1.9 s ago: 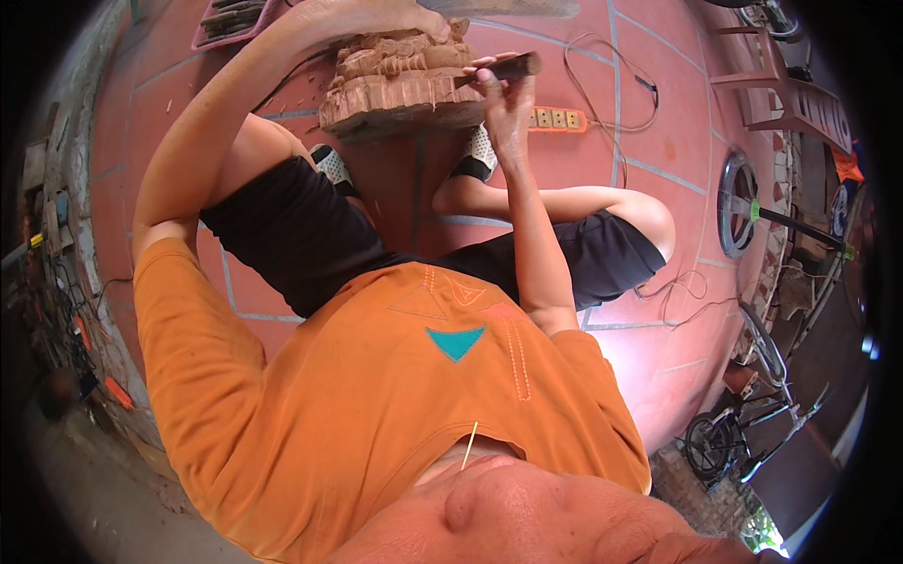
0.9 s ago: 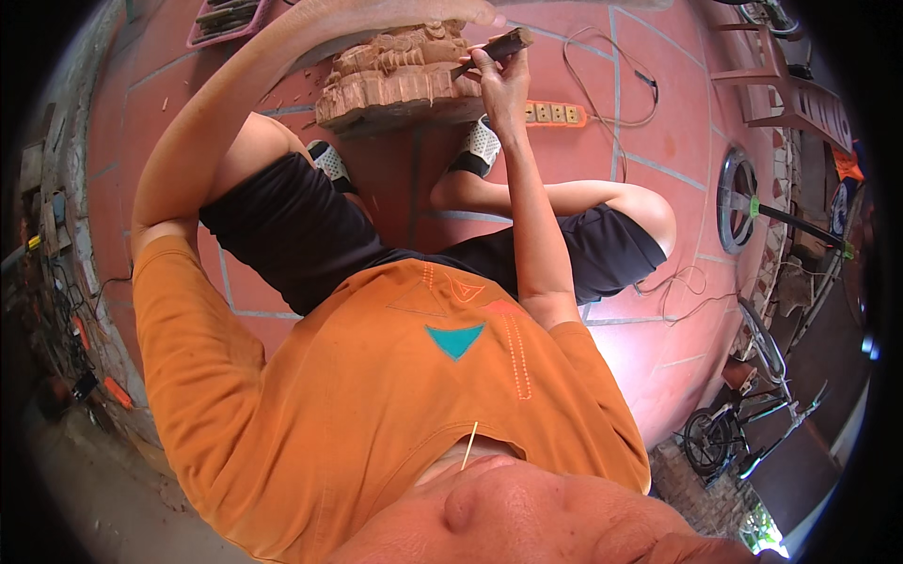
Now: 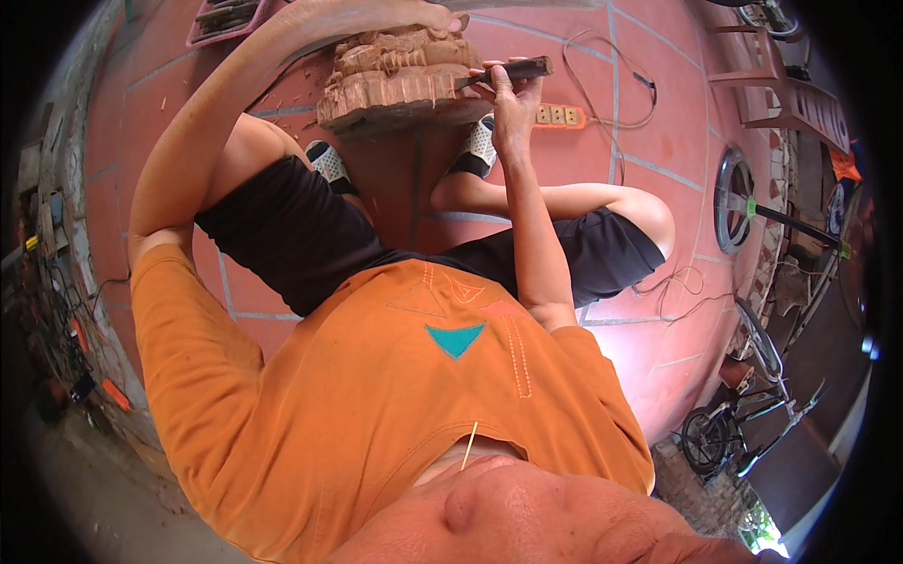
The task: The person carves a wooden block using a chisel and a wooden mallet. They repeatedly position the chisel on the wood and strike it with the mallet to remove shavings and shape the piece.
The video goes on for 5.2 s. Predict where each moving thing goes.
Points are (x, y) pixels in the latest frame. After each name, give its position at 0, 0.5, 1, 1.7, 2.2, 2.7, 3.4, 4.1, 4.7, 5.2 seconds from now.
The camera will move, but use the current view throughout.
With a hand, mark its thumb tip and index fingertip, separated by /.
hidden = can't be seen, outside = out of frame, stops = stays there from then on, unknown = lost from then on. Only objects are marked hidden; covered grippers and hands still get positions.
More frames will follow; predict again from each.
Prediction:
dark-handled chisel: (504, 72) (493, 71) (496, 71) (508, 81) (511, 86) (478, 49) (324, 24) (301, 75) (305, 81) (307, 81)
long wooden mallet: (459, 4) (455, 37) (456, 34) (470, 35) outside (271, 65) (181, 198) (275, 170) (249, 167) (269, 157)
left hand: (453, 23)/outside (461, 70)/(447, 26) (454, 60)/(447, 20) (454, 57)/(466, 24) (397, 9)/outside (250, 54)/(242, 17) (162, 128)/(172, 129) (291, 153)/(282, 152) (271, 158)/(256, 154) (292, 159)/(271, 144)
right hand: (495, 67)/(511, 60) (477, 69)/(492, 59) (481, 68)/(497, 57) (497, 76)/(507, 71) (497, 79)/(512, 73) (452, 41)/(462, 38) (315, 46)/(302, 8) (299, 90)/(284, 62) (308, 99)/(281, 68) (312, 98)/(278, 72)

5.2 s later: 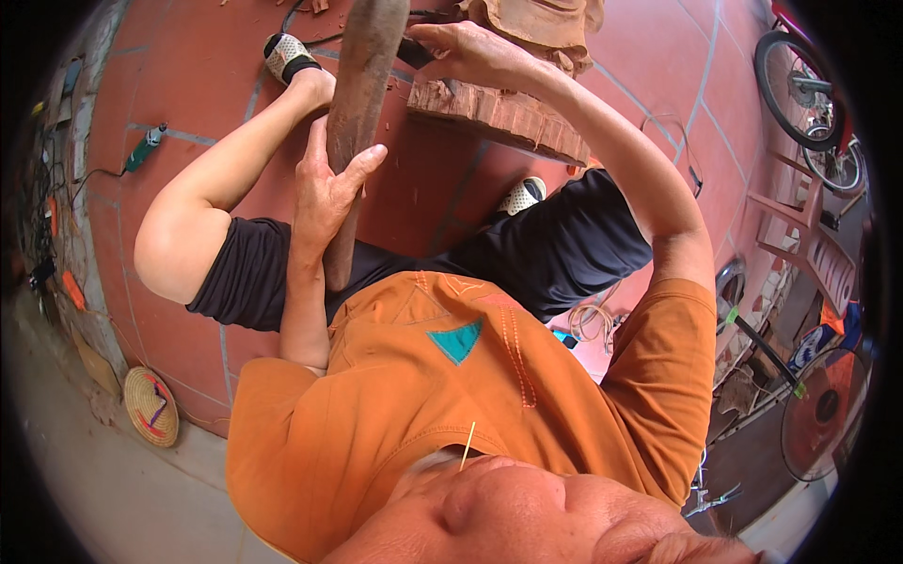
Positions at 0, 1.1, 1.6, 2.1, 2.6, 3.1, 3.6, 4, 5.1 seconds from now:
dark-handled chisel: (419, 56) (434, 54) (469, 36) (442, 40) (444, 39) (435, 40) (462, 46) (466, 13) (447, 33)
long wooden mallet: (354, 130) (365, 124) (348, 119) (341, 115) (377, 107) (358, 101) (344, 97) (319, 88) (319, 81)
left hand: (383, 148)/(358, 113) (396, 144)/(366, 97) (383, 129)/(358, 88) (382, 126)/(355, 92) (410, 118)/(386, 89) (395, 112)/(370, 85) (379, 103)/(360, 88) (366, 76)/(349, 57) (364, 77)/(342, 58)
right hand: (417, 77)/(391, 29) (426, 76)/(410, 30) (463, 52)/(455, 30) (437, 57)/(429, 25) (443, 57)/(429, 22) (425, 59)/(420, 22) (454, 68)/(449, 34) (453, 32)/(450, 5) (437, 54)/(435, 17)

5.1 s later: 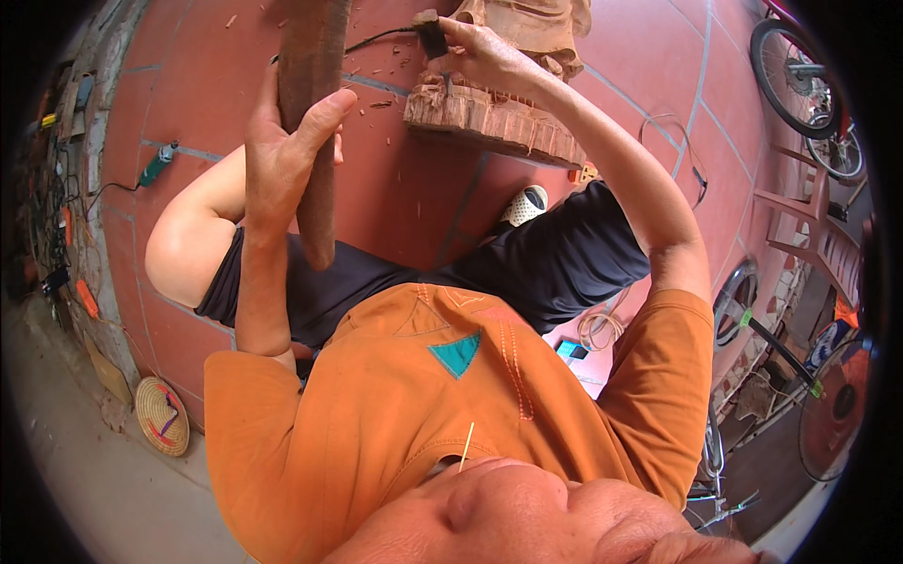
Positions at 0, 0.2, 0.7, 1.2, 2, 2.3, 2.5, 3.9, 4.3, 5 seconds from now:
dark-handled chisel: (436, 47) (436, 48) (430, 53) (452, 54) (458, 35) (457, 47) (449, 68) (431, 84) (424, 132) (448, 84)
long wooden mallet: (309, 96) (302, 94) (287, 81) (343, 121) (326, 124) (330, 123) (337, 123) (306, 120) (346, 131) (328, 131)
left hand: (348, 89)/(330, 74) (346, 89)/(327, 75) (334, 67)/(317, 57) (377, 120)/(362, 106) (362, 116)/(350, 103) (367, 121)/(351, 106) (372, 125)/(355, 109) (355, 129)/(331, 101) (380, 137)/(360, 105) (364, 123)/(346, 109)
right hand: (428, 67)/(424, 32) (428, 65)/(422, 30) (425, 72)/(420, 29) (449, 71)/(437, 49) (455, 43)/(450, 18) (451, 68)/(435, 40) (442, 89)/(428, 61) (432, 99)/(425, 69) (439, 133)/(418, 110) (441, 104)/(432, 79)

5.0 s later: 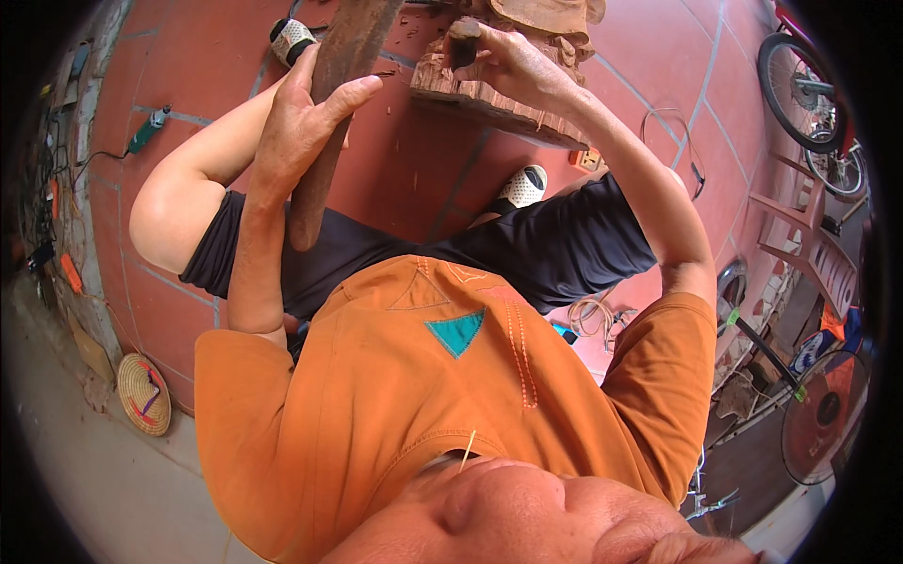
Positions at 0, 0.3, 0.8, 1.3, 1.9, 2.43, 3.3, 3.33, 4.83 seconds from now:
dark-handled chisel: (461, 52) (453, 58) (443, 62) (447, 65) (458, 51) (469, 39) (454, 47) (451, 46) (463, 26)
long wooden mallet: (337, 85) (339, 85) (330, 89) (328, 97) (395, 104) (345, 101) (347, 89) (363, 91) (360, 83)
left hand: (377, 78)/(357, 65) (376, 83)/(359, 66) (366, 105)/(342, 66) (373, 128)/(334, 88) (410, 131)/(380, 88) (378, 103)/(358, 81) (388, 99)/(360, 67) (400, 101)/(363, 62) (395, 84)/(373, 72)
right hand: (453, 71)/(446, 45) (451, 76)/(440, 46) (445, 76)/(439, 45) (450, 78)/(445, 54) (447, 82)/(431, 47) (464, 52)/(452, 27) (462, 60)/(446, 25) (455, 62)/(444, 26) (468, 37)/(449, 0)

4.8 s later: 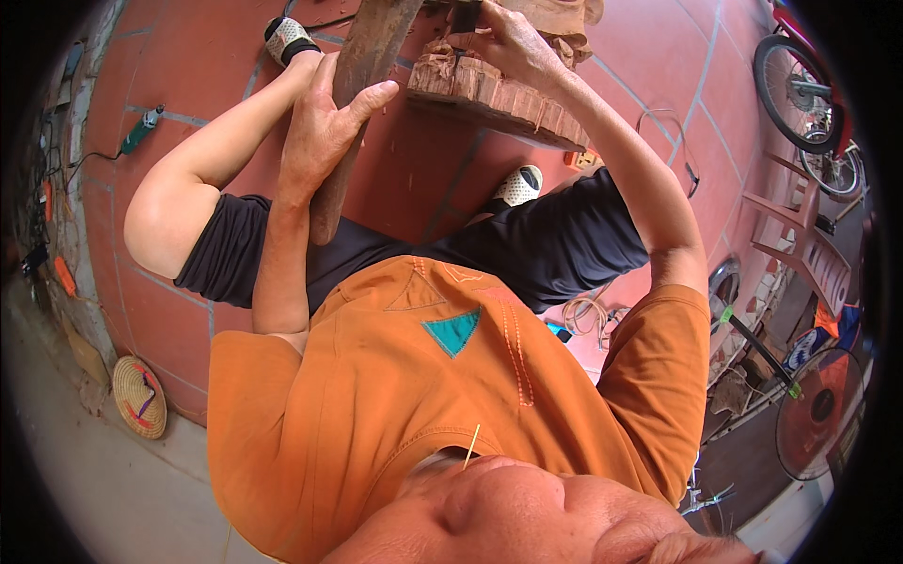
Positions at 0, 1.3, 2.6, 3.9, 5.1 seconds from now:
dark-handled chisel: (461, 27) (457, 30) (451, 33) (470, 22) (399, 36)
long wooden mallet: (358, 85) (352, 79) (373, 73) (352, 74) (335, 123)
left hand: (395, 86)/(371, 73) (389, 82)/(368, 61) (420, 84)/(383, 45) (380, 73)/(365, 73) (362, 119)/(350, 110)
right hand: (467, 38)/(448, 0) (451, 54)/(456, 15) (448, 53)/(456, 18) (455, 18)/outside (390, 48)/(386, 20)

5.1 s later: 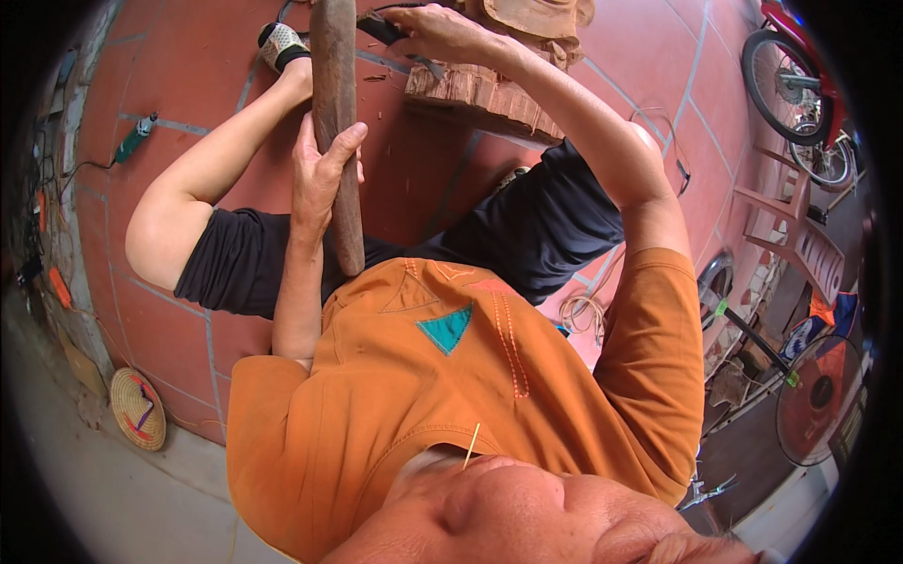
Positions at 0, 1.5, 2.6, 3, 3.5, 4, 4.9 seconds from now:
dark-handled chisel: (397, 41) (395, 50) (391, 53) (390, 47) (395, 47) (392, 50) (412, 22)
long wooden mallet: (336, 127) (334, 127) (310, 121) (330, 127) (329, 130) (334, 119) (303, 124)
left hand: (363, 123)/(350, 114) (356, 114)/(345, 104) (329, 110)/(322, 93) (339, 106)/(330, 98) (333, 109)/(329, 103) (339, 103)/(327, 91) (317, 102)/(314, 103)
right hand: (388, 52)/(383, 24) (391, 63)/(389, 46) (400, 68)/(402, 51) (390, 68)/(397, 46) (393, 68)/(400, 44) (390, 69)/(400, 47) (375, 35)/(396, 15)

